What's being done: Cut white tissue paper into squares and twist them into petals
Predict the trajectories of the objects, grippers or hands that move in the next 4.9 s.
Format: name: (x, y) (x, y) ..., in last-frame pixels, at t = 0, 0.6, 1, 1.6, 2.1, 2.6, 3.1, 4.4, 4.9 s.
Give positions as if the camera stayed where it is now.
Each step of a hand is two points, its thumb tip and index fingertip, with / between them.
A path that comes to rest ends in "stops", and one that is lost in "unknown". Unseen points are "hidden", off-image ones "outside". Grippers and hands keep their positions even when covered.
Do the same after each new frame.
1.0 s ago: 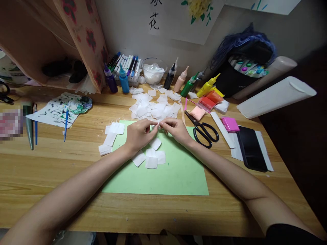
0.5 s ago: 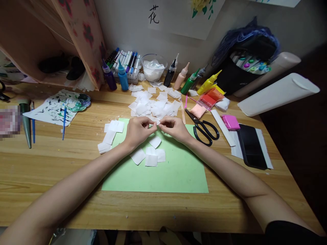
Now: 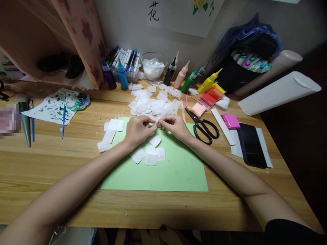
white tissue paper piece: (157, 122) (157, 122) (157, 122) (157, 122) (157, 122) (158, 122) (157, 122) (147, 111) hidden
white tissue paper square: (155, 140) (155, 140) (155, 140) (155, 140) (155, 140) (155, 140) (155, 140) (154, 140) (155, 120)
left hand: (157, 124)/(155, 126) (157, 124)/(154, 127) (157, 124)/(154, 128) (156, 124)/(154, 128) (157, 123)/(154, 127) (158, 124)/(156, 126) (157, 124)/(155, 128) (145, 111)/(147, 112) (152, 115)/(154, 119)
right hand: (158, 122)/(157, 125) (157, 124)/(156, 125) (157, 124)/(157, 125) (157, 124)/(157, 125) (157, 124)/(158, 125) (158, 123)/(157, 125) (157, 124)/(157, 125) (157, 140)/(157, 133) (157, 123)/(159, 126)

